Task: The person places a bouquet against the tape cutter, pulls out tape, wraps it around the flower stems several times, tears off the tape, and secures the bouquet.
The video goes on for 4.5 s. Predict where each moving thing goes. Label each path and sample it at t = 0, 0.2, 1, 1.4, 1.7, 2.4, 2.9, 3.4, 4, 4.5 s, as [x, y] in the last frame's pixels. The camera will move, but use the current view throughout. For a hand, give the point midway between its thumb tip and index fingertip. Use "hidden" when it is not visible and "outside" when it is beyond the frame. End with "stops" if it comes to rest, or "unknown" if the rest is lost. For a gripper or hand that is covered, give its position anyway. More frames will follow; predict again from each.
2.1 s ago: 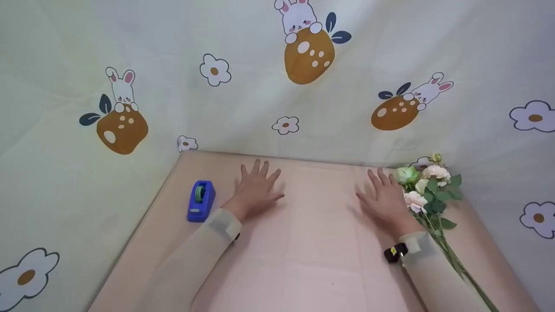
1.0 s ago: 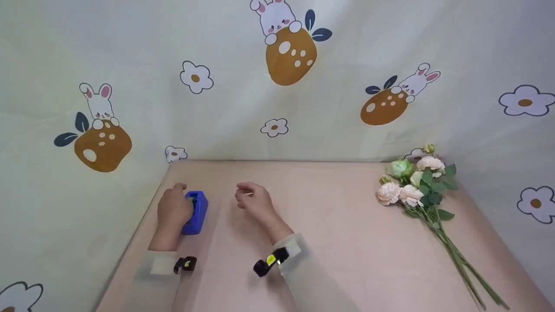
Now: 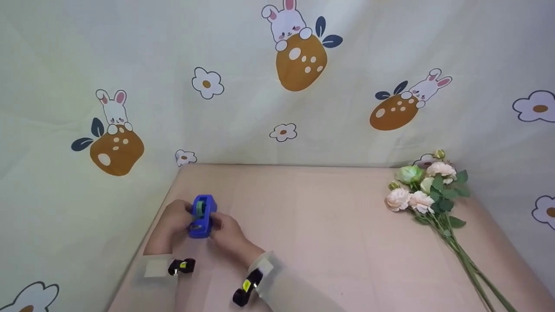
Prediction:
blue tape dispenser: [202, 216] [204, 215] [257, 192] [294, 192] [316, 191] [329, 189] stops
left hand: [190, 215] [191, 215] [246, 194] [283, 191] [306, 190] [318, 189] [317, 190] [316, 190] [317, 191] [319, 183]
right hand: [205, 224] [208, 225] [262, 198] [299, 198] [320, 196] [332, 194] [332, 196] [332, 196] [332, 197] [347, 216]

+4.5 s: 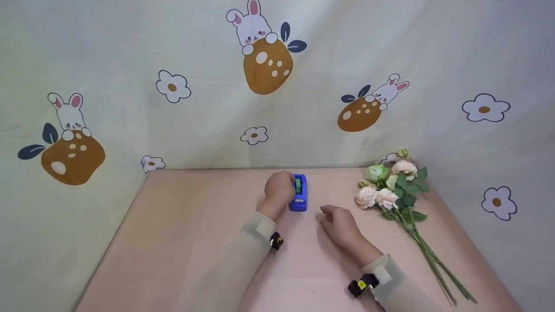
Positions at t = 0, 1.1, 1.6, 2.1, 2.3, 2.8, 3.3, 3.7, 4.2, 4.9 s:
bouquet of pink and green flowers: [400, 205] [400, 205] [402, 207] [398, 208] [395, 202] [378, 195] [346, 196] [309, 198] [262, 206] [246, 214]
left hand: [291, 185] [402, 221] [415, 237] [419, 237] [420, 233] [407, 212] [378, 210] [341, 208] [298, 209] [283, 217]
right hand: [318, 216] [419, 251] [426, 259] [423, 245] [422, 242] [417, 230] [400, 230] [382, 222] [332, 217] [312, 222]

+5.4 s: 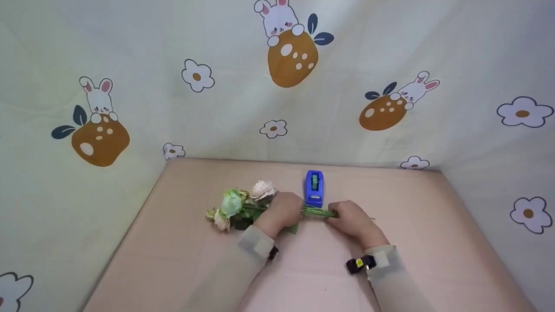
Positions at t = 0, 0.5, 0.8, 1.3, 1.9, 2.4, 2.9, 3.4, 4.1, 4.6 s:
left hand: [293, 216] [294, 218] [295, 213] [296, 218] [303, 221] [311, 198] [306, 173] [304, 183] [302, 189] [302, 190]
right hand: [323, 221] [324, 221] [325, 220] [324, 223] [319, 225] [316, 222] [320, 210] [331, 196] [314, 196] [314, 197]

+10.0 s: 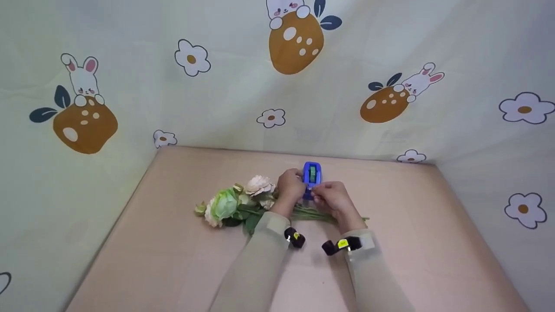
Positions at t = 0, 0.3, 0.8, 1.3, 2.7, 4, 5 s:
right hand: [309, 193] [311, 192] [312, 194] [311, 200] [308, 211] [305, 224] [311, 224]

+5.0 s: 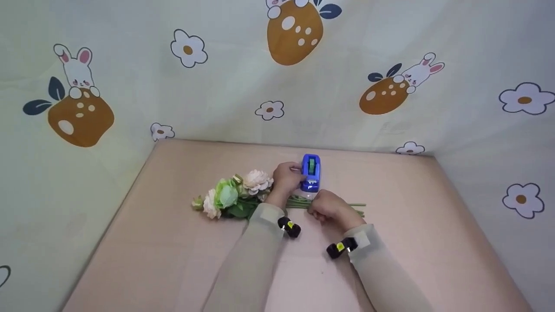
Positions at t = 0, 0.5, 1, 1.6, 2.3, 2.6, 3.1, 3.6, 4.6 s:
bouquet of pink and green flowers: [253, 199] [253, 199] [253, 199] [253, 199] [253, 199] [253, 198] [253, 197] [253, 195] [256, 187]
left hand: [302, 174] [300, 175] [302, 175] [301, 174] [301, 174] [300, 175] [299, 169] [308, 180] [301, 202]
right hand: [310, 216] [309, 216] [319, 214] [322, 212] [320, 209] [318, 211] [316, 211] [316, 209] [315, 205]

